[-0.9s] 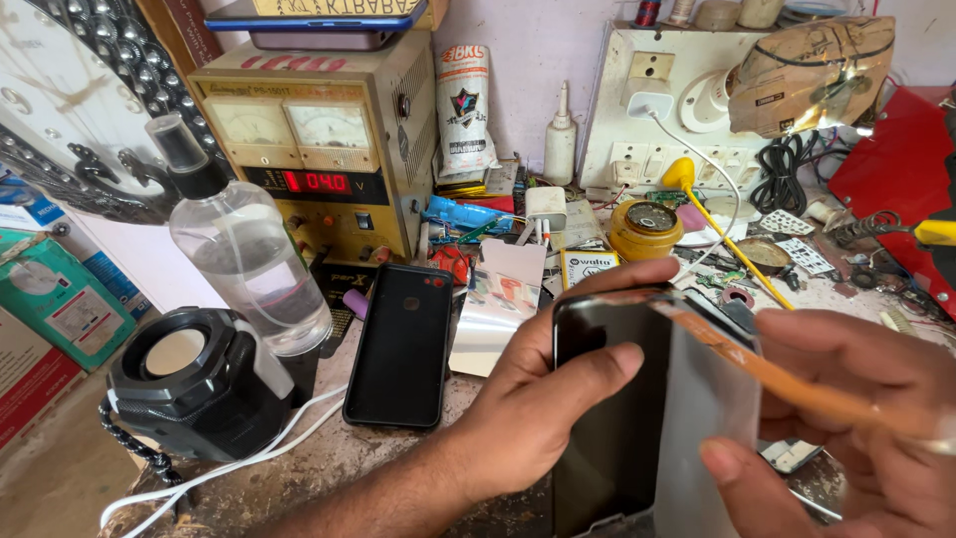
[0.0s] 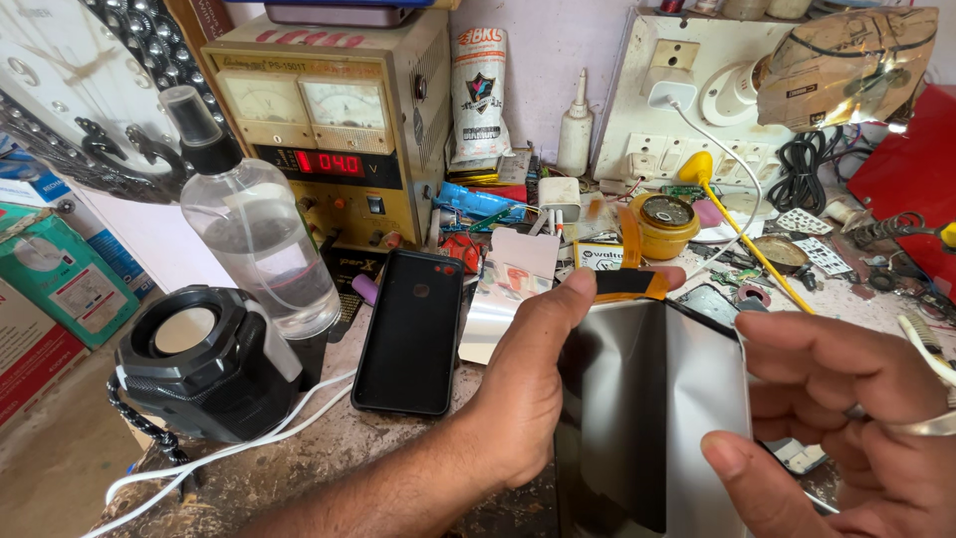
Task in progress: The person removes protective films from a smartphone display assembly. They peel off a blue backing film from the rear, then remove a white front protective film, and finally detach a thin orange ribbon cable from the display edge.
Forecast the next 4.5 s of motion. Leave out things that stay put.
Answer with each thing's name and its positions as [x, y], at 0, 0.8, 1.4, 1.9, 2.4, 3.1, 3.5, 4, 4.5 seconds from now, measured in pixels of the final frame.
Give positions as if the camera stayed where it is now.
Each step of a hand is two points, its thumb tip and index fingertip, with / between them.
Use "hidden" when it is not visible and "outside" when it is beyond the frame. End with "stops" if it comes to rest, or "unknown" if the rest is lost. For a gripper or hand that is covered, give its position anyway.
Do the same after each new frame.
left hand: [582, 275]/[667, 283] [572, 276]/[689, 273] [571, 272]/[698, 282] [567, 275]/[701, 287] [567, 275]/[702, 288] [563, 277]/[700, 287] [566, 275]/[701, 286] [501, 232]/[700, 295] [555, 260]/[700, 296]
right hand: [713, 434]/[767, 325] [729, 460]/[790, 349] [722, 451]/[779, 346] [719, 459]/[772, 348] [721, 465]/[768, 348] [719, 468]/[771, 352] [717, 468]/[766, 350] [717, 461]/[770, 349] [729, 464]/[772, 347]

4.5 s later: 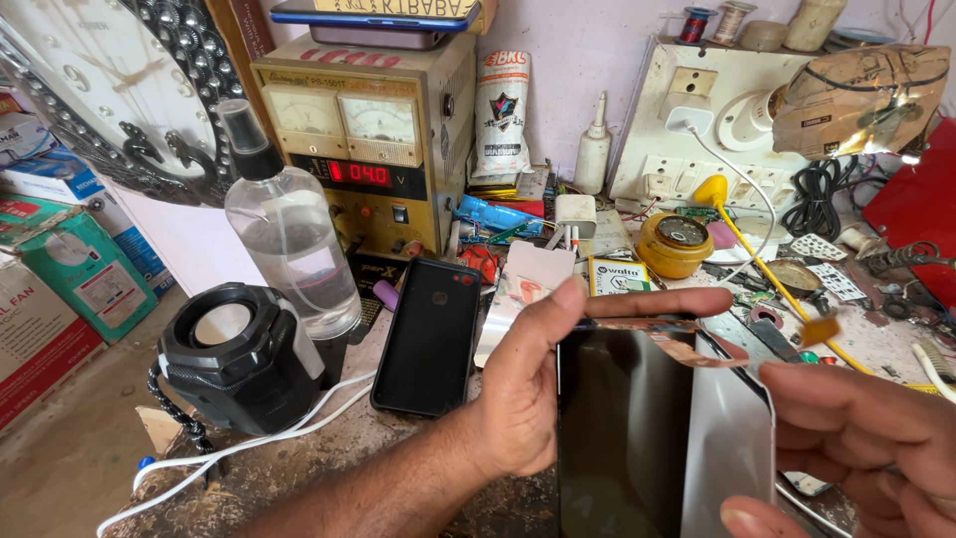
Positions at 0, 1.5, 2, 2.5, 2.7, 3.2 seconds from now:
left hand: [571, 272]/[711, 313] [593, 280]/[712, 302] [587, 283]/[718, 307] stops
right hand: [736, 482]/[782, 367] [732, 470]/[792, 364] [732, 489]/[788, 373] [725, 485]/[783, 370] [722, 486]/[780, 370] [720, 496]/[779, 377]

